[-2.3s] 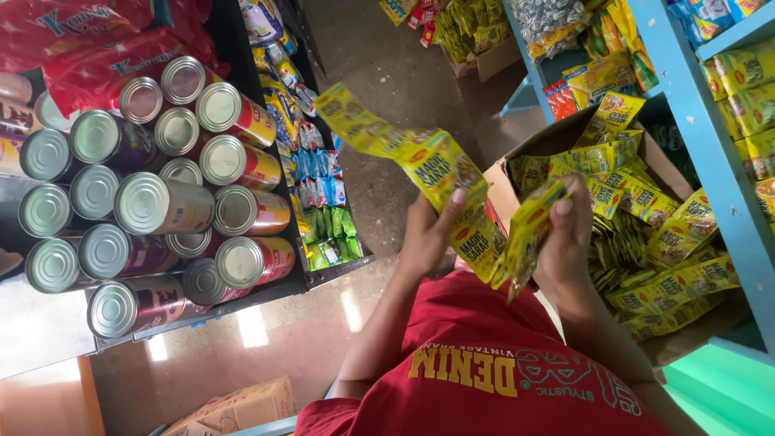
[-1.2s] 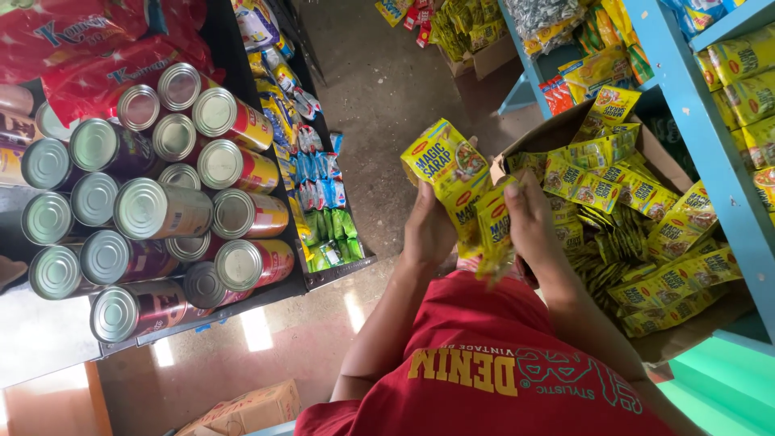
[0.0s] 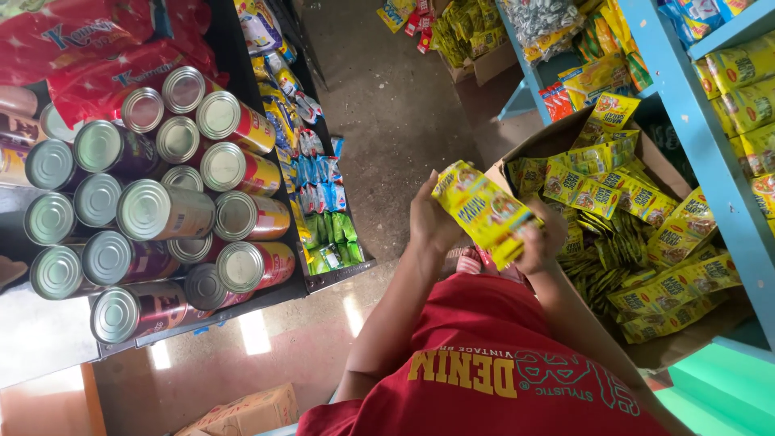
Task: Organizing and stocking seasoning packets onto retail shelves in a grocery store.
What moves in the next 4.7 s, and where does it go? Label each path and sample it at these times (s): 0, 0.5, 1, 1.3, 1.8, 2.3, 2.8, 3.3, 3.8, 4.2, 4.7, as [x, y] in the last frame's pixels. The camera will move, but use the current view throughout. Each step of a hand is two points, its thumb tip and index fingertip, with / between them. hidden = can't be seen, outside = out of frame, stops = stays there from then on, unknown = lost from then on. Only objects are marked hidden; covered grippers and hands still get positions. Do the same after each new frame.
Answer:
yellow Magic Sarap sachet strip: [487, 213] [527, 239] [508, 202] [505, 195] [511, 202] [553, 241] [559, 226] [550, 219] [589, 227] [583, 219] [552, 214]
left hand: [435, 175]/[455, 175] [418, 178]/[419, 174] [475, 184]/[485, 173] [482, 193]/[491, 185] [487, 193]/[492, 184] [459, 198]/[472, 173] [504, 218]/[506, 201] [517, 225]/[523, 209] [488, 237]/[496, 208] [518, 265]/[528, 275] [486, 213]/[539, 232]
right hand: [506, 232]/[515, 227] [649, 265]/[604, 238] [577, 196]/[548, 164] [553, 192]/[518, 178] [566, 196]/[528, 180] [643, 197]/[578, 183] [640, 181]/[579, 178] [617, 175]/[558, 174] [717, 196]/[653, 189] [700, 221]/[654, 191] [620, 230]/[573, 204]

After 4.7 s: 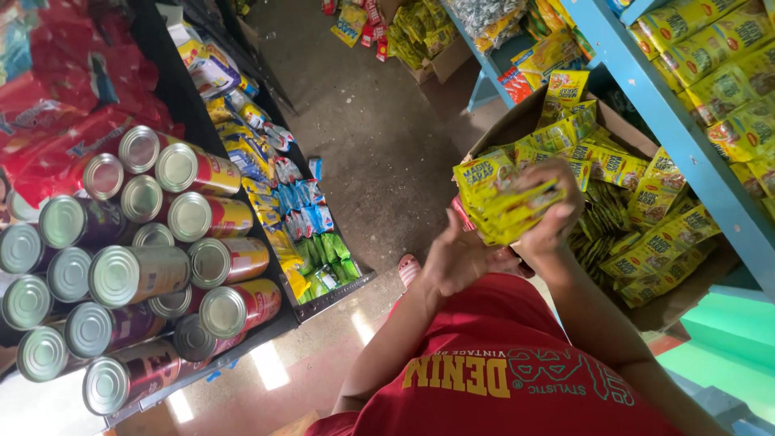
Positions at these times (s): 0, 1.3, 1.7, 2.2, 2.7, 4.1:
yellow Magic Sarap sachet strip: [506, 200] [530, 243] [577, 252] [706, 328] outside outside
left hand: [449, 210]/[505, 217] [536, 243]/[519, 212] [576, 264]/[558, 219] [692, 349]/[672, 289] outside outside
right hand: [569, 204]/[525, 186] [547, 243]/[551, 229] [590, 265]/[580, 260] [747, 301]/[730, 289] outside/[769, 298] outside

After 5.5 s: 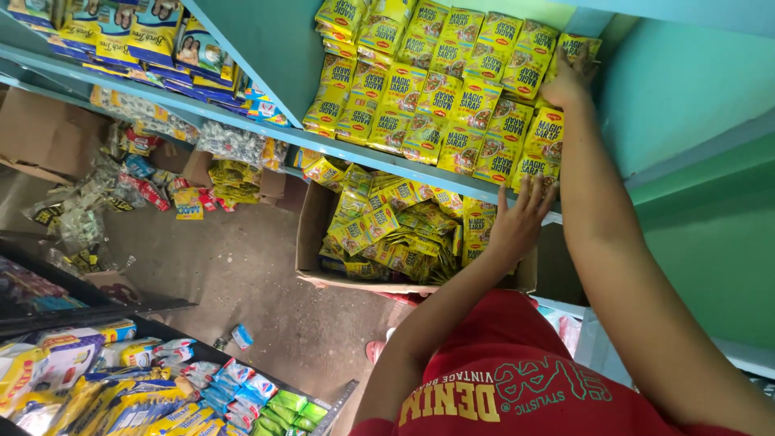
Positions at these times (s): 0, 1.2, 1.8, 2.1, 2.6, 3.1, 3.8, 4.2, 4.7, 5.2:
yellow Magic Sarap sachet strip: [366, 228] [366, 228] [366, 228] [366, 228] [365, 240] [334, 329] [254, 413] [312, 429] [292, 407] [249, 416]
left hand: [537, 213]/[552, 181] [549, 207]/[551, 184] [517, 243]/[531, 213] [400, 311]/[389, 297] [342, 399]/[331, 392] [289, 348]/[319, 339] outside outside/[230, 432] outside outside
right hand: [545, 89]/[563, 45] [537, 96]/[548, 103] [522, 123]/[544, 89] [457, 236]/[456, 224] [361, 246]/[371, 236] outside/[307, 432] outside outside outside outside

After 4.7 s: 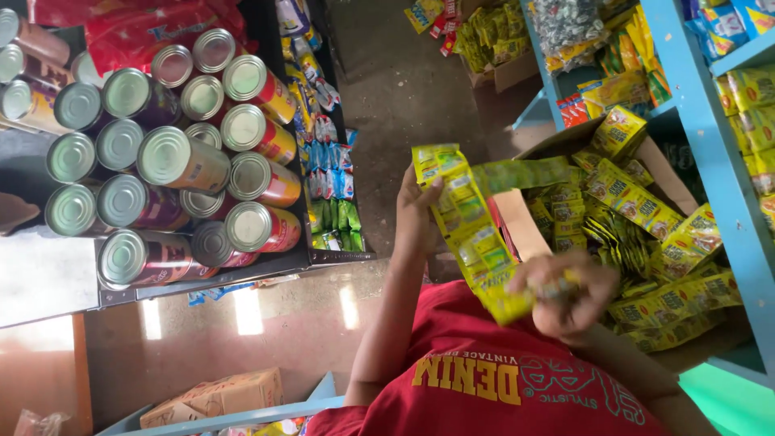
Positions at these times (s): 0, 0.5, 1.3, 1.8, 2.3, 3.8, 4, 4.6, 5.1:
yellow Magic Sarap sachet strip: [475, 230] [462, 199] [609, 303] [638, 301] [612, 210] [493, 209] [512, 211] [602, 244] [626, 241]
left hand: [437, 179]/[422, 160] [474, 221]/[436, 180] [469, 194]/[477, 199] [464, 203]/[464, 207] [452, 211]/[464, 227] [449, 159]/[463, 157] [470, 177]/[481, 180] [480, 166]/[475, 155] [499, 177]/[499, 166]
right hand: [530, 302]/[535, 290] [494, 214]/[502, 193] [727, 335]/[681, 298] [733, 304]/[723, 248] [720, 218]/[696, 165] [523, 225]/[515, 219] [564, 271]/[548, 232] [713, 287]/[672, 245] outside/[709, 223]

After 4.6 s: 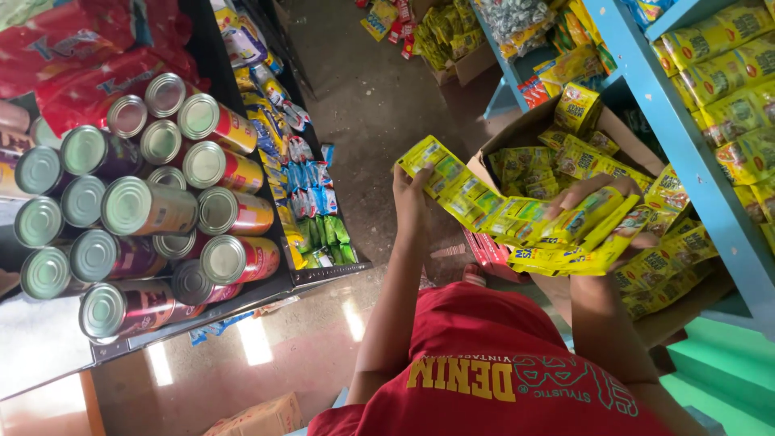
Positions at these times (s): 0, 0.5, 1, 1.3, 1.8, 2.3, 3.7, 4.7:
yellow Magic Sarap sachet strip: [545, 224] [566, 216] [571, 211] [586, 190] [552, 208] [508, 216] [559, 233] [642, 186]
left hand: [426, 170]/[419, 159] [448, 175]/[446, 164] [452, 172]/[450, 164] [488, 235]/[462, 188] [494, 265]/[527, 242] [470, 205]/[502, 210] [530, 225]/[541, 224] [671, 162]/[637, 152]
right hand: [645, 246]/[604, 211] [694, 211]/[631, 184] [688, 190]/[631, 173] [705, 175]/[652, 151] [602, 204]/[592, 167] [508, 296]/[526, 254] [602, 165]/[633, 136] [656, 180]/[631, 191]

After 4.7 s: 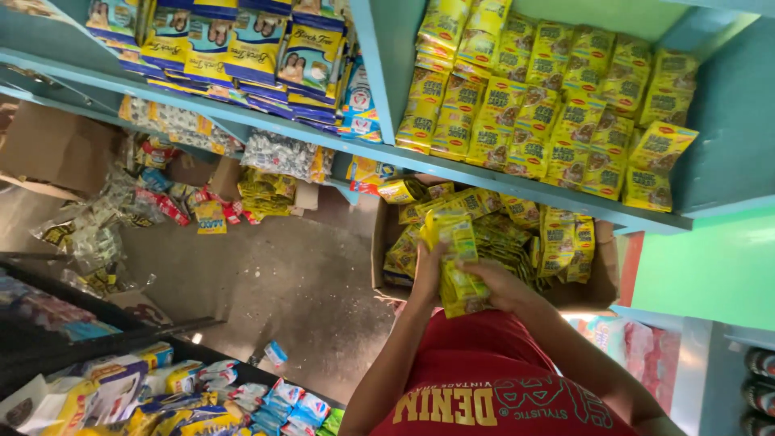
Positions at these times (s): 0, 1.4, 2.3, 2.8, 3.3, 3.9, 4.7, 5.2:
yellow Magic Sarap sachet strip: [457, 260] [506, 48] [511, 71] stops
yellow Magic Sarap sachet strip: [499, 240] [499, 240] [499, 240] [499, 240] [484, 261] [465, 326] [385, 421] [403, 341]
left hand: [453, 235]/[432, 230] [357, 256]/[362, 249] [377, 274]/[376, 267] [387, 311]/[384, 299] [404, 321]/[406, 311] [426, 295]/[444, 290] [413, 366]/[403, 356] [349, 357]/[381, 359]
right hand: [458, 255]/[457, 258] [501, 22]/[526, 22] unknown

